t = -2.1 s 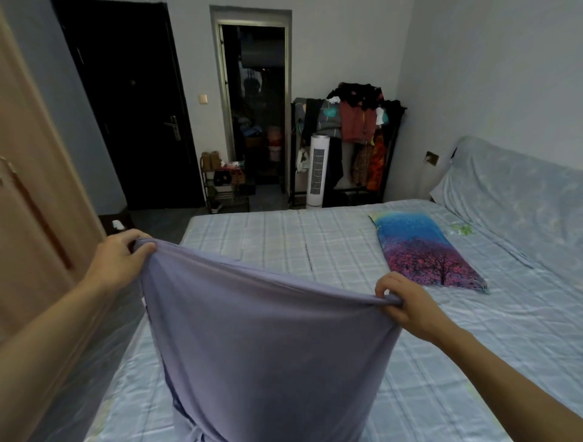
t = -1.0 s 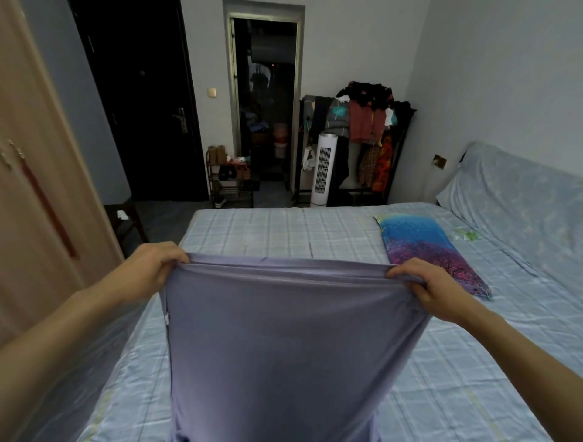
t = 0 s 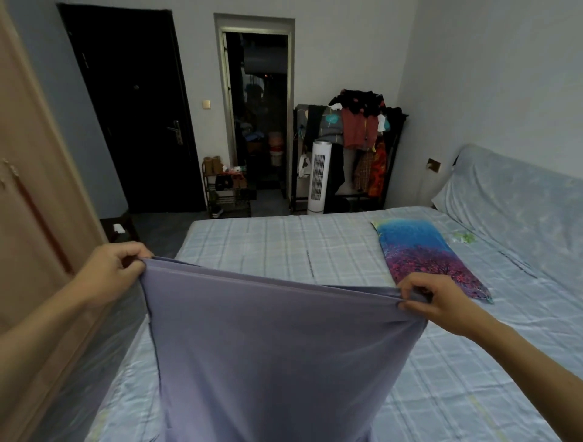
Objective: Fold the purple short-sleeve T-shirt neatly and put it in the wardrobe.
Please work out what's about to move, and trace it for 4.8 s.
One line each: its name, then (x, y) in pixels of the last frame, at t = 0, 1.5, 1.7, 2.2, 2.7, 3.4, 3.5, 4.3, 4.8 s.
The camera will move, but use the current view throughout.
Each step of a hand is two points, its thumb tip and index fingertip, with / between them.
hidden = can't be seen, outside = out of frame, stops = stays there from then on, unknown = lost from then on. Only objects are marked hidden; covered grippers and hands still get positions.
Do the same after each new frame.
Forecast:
purple short-sleeve T-shirt: (271, 357) (252, 364) (241, 367) (237, 368) (249, 355) (263, 286) (265, 289) (273, 339) (272, 336)
left hand: (140, 264)/(151, 269) (142, 293)/(121, 291) (130, 302)/(118, 299) (120, 304)/(123, 290) (148, 296)/(151, 294) (189, 228)/(187, 233) (198, 232)/(196, 239) (260, 275)/(274, 279) (257, 314)/(252, 276)
right hand: (399, 305)/(407, 300) (394, 313)/(411, 318) (390, 313)/(389, 310) (369, 296)/(367, 285) (353, 289)/(359, 298) (344, 223)/(347, 231) (338, 226)/(342, 234) (263, 286)/(269, 284) (282, 273)/(280, 281)

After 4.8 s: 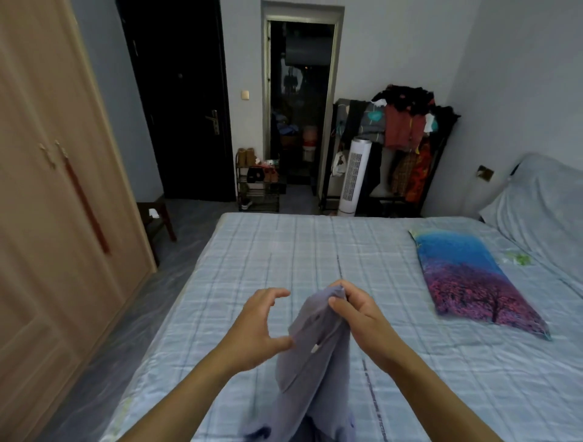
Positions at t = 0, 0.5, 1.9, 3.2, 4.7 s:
purple short-sleeve T-shirt: (314, 374) (323, 371) (301, 321) (303, 336) (295, 407)
left hand: (296, 342)/(292, 294) (318, 361)/(320, 348) (254, 248)/(254, 250) (240, 240)/(260, 232) outside
right hand: (329, 298)/(326, 308) (348, 294)/(348, 306) (388, 246)/(386, 248) (423, 247)/(410, 241) outside

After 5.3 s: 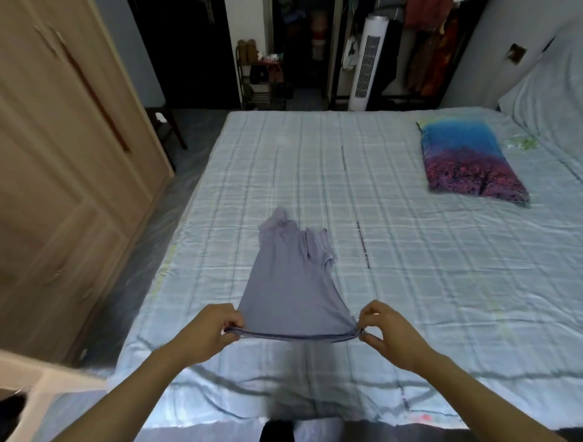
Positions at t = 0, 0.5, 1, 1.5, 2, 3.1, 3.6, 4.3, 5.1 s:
purple short-sleeve T-shirt: (291, 284) (294, 320) (294, 320) (294, 320) (286, 301) (287, 296) (294, 292) (295, 304) (291, 290)
left hand: (236, 337)/(239, 335) (251, 334)/(251, 337) (266, 273)/(267, 272) (294, 256)/(293, 248) (311, 256)/(308, 245) (320, 255)/(316, 242) (312, 256)/(310, 247) (290, 266)/(292, 251) (274, 238)/(262, 232)
right hand: (358, 336)/(354, 333) (351, 323)/(351, 323) (332, 270)/(332, 272) (330, 255)/(329, 255) (326, 251)/(326, 251) (328, 250)/(336, 253) (328, 239)/(329, 241) (298, 263)/(297, 256) (295, 245)/(307, 232)

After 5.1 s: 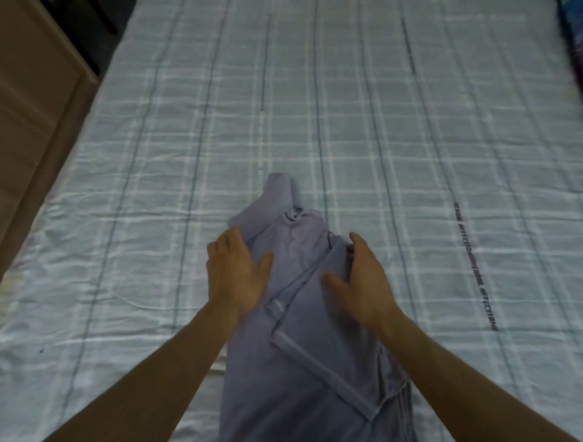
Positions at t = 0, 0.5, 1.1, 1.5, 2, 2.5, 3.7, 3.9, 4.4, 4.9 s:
purple short-sleeve T-shirt: (305, 342) (308, 331) (311, 339) (309, 366) outside outside outside stops
left hand: (270, 253)/(240, 232) (281, 247)/(254, 187) (279, 227)/(274, 224) (265, 243)/(266, 239) outside outside outside outside outside outside
right hand: (324, 271)/(350, 234) (313, 254)/(322, 241) (329, 259)/(327, 247) (340, 270)/(343, 267) outside/(383, 441) outside outside outside outside outside

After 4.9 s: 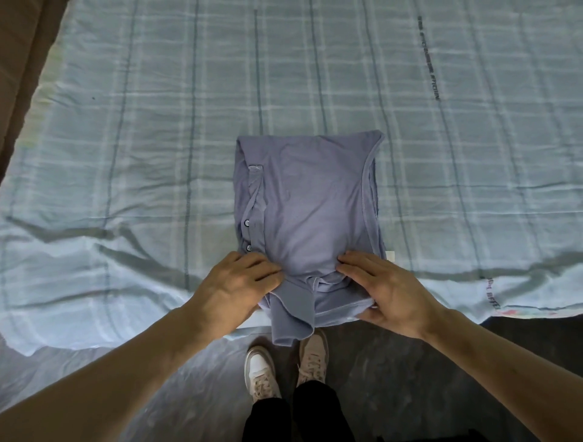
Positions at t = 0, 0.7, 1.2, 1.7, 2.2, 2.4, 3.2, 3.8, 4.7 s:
purple short-sleeve T-shirt: (310, 230) (311, 202) (312, 184) (312, 180) (308, 180) (308, 180) (314, 206) hidden hidden
left hand: (250, 297)/(278, 284) (256, 243)/(265, 243) (258, 179)/(241, 158) (253, 166)/(241, 145) (310, 241)/(306, 184) (307, 235)/(306, 182) (264, 235)/(264, 232) unknown
right hand: (355, 316)/(338, 267) (376, 255)/(357, 249) (382, 152)/(393, 145) (378, 156)/(382, 164) (324, 240)/(326, 181) (326, 224)/(328, 178) (373, 236)/(366, 226) unknown

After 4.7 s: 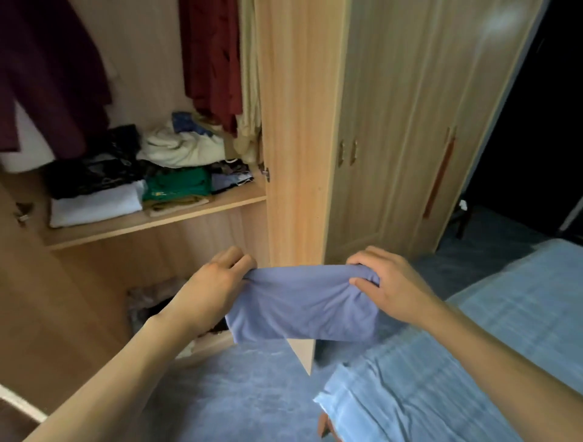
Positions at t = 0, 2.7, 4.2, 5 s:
purple short-sleeve T-shirt: (303, 303) (111, 205) (106, 203) (106, 203)
left hand: (243, 278)/(248, 272) (79, 189)/(79, 189) (113, 207)/(103, 198) (145, 223)/(133, 214)
right hand: (352, 279)/(349, 270) (130, 184)/(124, 179) (122, 203)/(119, 189) (169, 218)/(166, 203)

